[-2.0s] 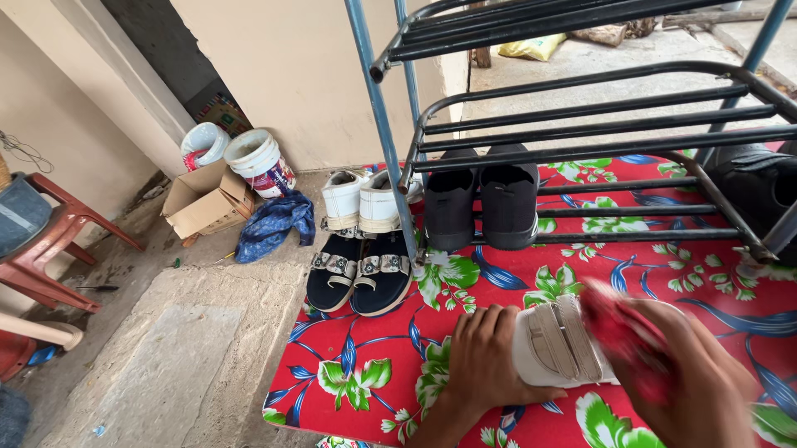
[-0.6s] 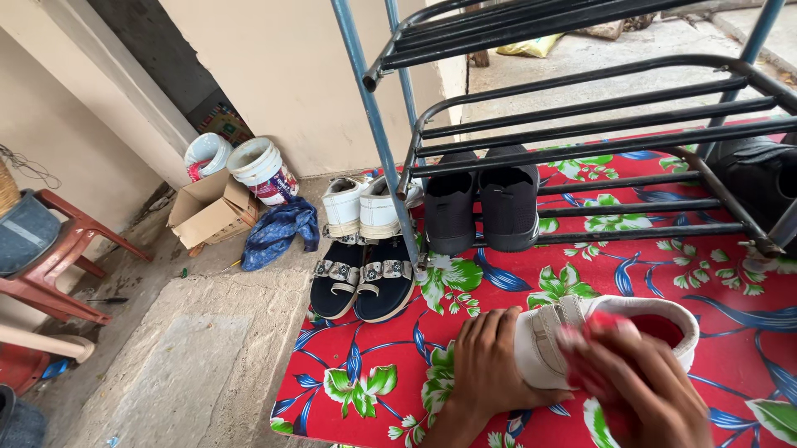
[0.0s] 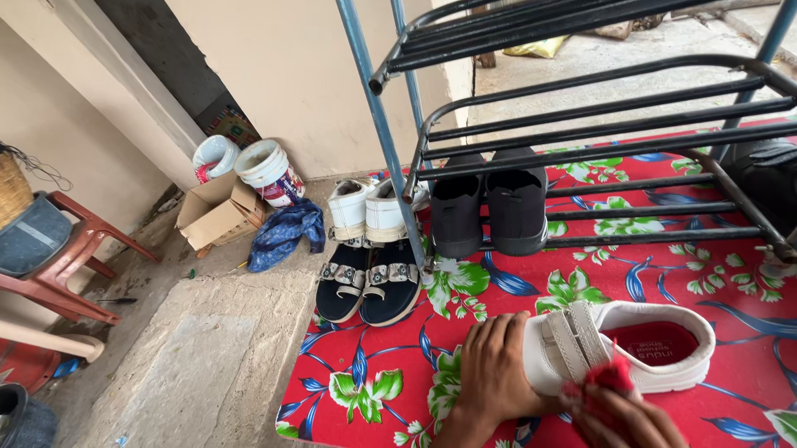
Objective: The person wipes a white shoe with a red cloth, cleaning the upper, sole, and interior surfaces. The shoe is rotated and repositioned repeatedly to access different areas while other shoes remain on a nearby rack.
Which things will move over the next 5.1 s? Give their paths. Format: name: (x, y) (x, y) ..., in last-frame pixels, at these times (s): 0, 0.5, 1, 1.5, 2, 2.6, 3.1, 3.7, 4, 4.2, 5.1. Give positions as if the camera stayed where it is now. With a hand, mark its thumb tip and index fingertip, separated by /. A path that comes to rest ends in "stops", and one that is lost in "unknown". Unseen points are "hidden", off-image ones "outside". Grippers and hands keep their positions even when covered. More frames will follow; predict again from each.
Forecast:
white velcro shoe with red insole: (605, 348) (604, 348) (598, 350) (605, 349) (608, 349) (611, 347) (610, 349) (602, 344) (613, 338) (634, 329) (662, 357)
red cloth: (605, 383) (581, 341) (593, 315) (607, 362) (579, 331) (584, 313) (622, 362) (626, 363) (721, 353) (652, 334) (595, 345)
left hand: (574, 393)/(522, 314) (570, 393)/(524, 315) (577, 400)/(521, 317) (577, 397)/(522, 317) (571, 393)/(524, 318) (580, 401)/(527, 322) (584, 399)/(528, 323) (579, 396)/(527, 323) (590, 390)/(526, 308) (585, 373)/(533, 331) (579, 390)/(556, 338)
right hand: (586, 399)/(568, 373) (571, 387)/(549, 347) (584, 359)/(567, 312) (587, 392)/(570, 359) (568, 376)/(554, 344) (569, 339)/(556, 302) (603, 397)/(597, 370) (611, 417)/(599, 388) (710, 368)/(712, 336) (627, 380)/(619, 337) (582, 387)/(562, 345)

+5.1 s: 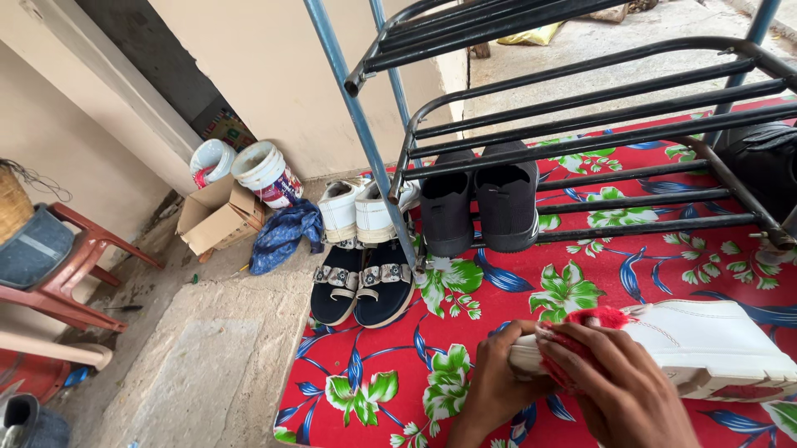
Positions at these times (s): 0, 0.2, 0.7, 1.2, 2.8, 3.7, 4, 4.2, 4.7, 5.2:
red cloth: (585, 339) (633, 331) (583, 338) (690, 331) (728, 360) (669, 336) (753, 349) (650, 331) (589, 348) (740, 340)
right hand: (575, 382)/(552, 340) (635, 373)/(608, 327) (588, 386)/(560, 344) (667, 371)/(655, 316) (709, 364)/(688, 317) (680, 380)/(644, 327) (750, 372)/(734, 312) (649, 377)/(629, 321) (583, 394)/(551, 358) (718, 365)/(710, 316)

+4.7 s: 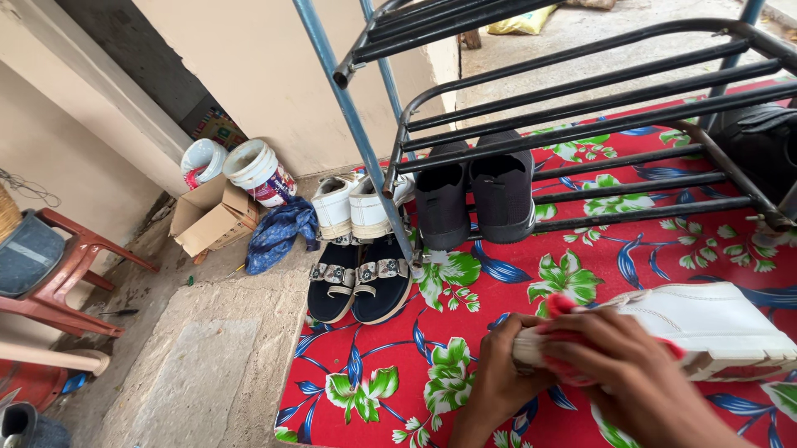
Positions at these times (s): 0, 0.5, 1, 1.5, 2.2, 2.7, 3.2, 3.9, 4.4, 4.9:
red cloth: (585, 336) (732, 325) (588, 327) (705, 306) (598, 322) (732, 335) (540, 354) (734, 337) (574, 347) (616, 345)
right hand: (580, 381)/(549, 346) (711, 349)/(703, 301) (577, 374)/(547, 326) (701, 344)/(685, 300) (603, 371)/(582, 334) (699, 338)/(695, 294) (544, 379)/(518, 332) (713, 363)/(699, 305) (566, 382)/(543, 319) (622, 378)/(595, 337)

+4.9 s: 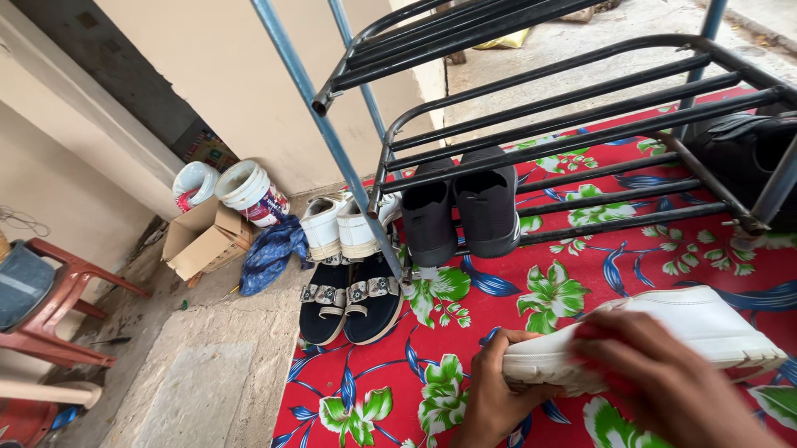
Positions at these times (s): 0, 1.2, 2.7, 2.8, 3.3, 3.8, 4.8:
white velcro shoe with red insole: (643, 340) (624, 342) (617, 373) (617, 376) (614, 379) (613, 373) (616, 365)
red cloth: (603, 356) (679, 328) (639, 390) (658, 397) (656, 378) (688, 410) (586, 377)
left hand: (567, 392)/(535, 341) (568, 390)/(535, 340) (579, 426)/(532, 329) (582, 430)/(532, 331) (565, 423)/(548, 332) (556, 409)/(548, 320) (561, 403)/(538, 317)
right hand: (611, 389)/(582, 349) (669, 336)/(668, 294) (648, 434)/(612, 400) (668, 433)/(630, 406) (667, 395)/(642, 360) (677, 430)/(659, 394) (593, 413)/(572, 364)

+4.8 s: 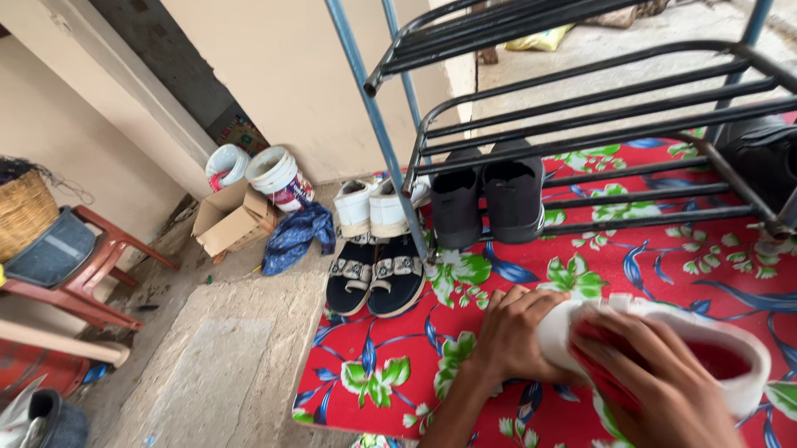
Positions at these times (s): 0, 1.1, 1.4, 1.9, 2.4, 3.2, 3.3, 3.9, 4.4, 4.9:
white velcro shoe with red insole: (638, 351) (643, 328) (646, 329) stops
red cloth: (608, 358) (623, 371) (601, 321) (624, 383) (627, 340) (656, 365) (665, 388) (636, 343) (628, 313) (647, 385)
left hand: (580, 384)/(562, 302) (589, 356)/(556, 298) (592, 362)/(559, 303) (583, 347)/(555, 301) (605, 379)/(558, 309) (612, 382)/(559, 309) (613, 379)/(559, 308) (611, 382)/(561, 307) (616, 381)/(561, 310) (621, 378)/(562, 308)
right hand: (613, 394)/(594, 345) (597, 412)/(576, 360) (590, 357)/(565, 307) (595, 426)/(572, 372) (611, 374)/(584, 326) (623, 391)/(605, 352) (631, 406)/(615, 371) (609, 362)/(590, 323) (625, 360)/(602, 297) (634, 402)/(621, 361)

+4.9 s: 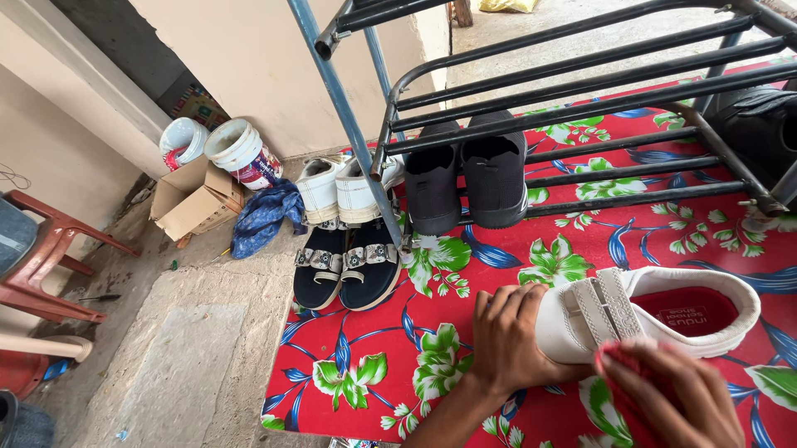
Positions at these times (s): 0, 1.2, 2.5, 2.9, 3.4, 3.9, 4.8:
white velcro shoe with red insole: (633, 315) (638, 314) (615, 316) (617, 314) (623, 316) (611, 314) (621, 325)
red cloth: (629, 376) (603, 301) (521, 306) (541, 362) (522, 321) (514, 321) (561, 370)
left hand: (600, 366)/(540, 294) (592, 368)/(543, 293) (527, 368)/(494, 299) (502, 339)/(494, 295) (523, 361)/(490, 293) (515, 360)/(488, 296) (524, 368)/(507, 297)
right hand: (615, 393)/(603, 353) (588, 335)/(560, 281) (531, 333)/(505, 288) (527, 395)/(498, 353) (514, 342)/(492, 298) (508, 347)/(498, 307) (553, 383)/(523, 349)

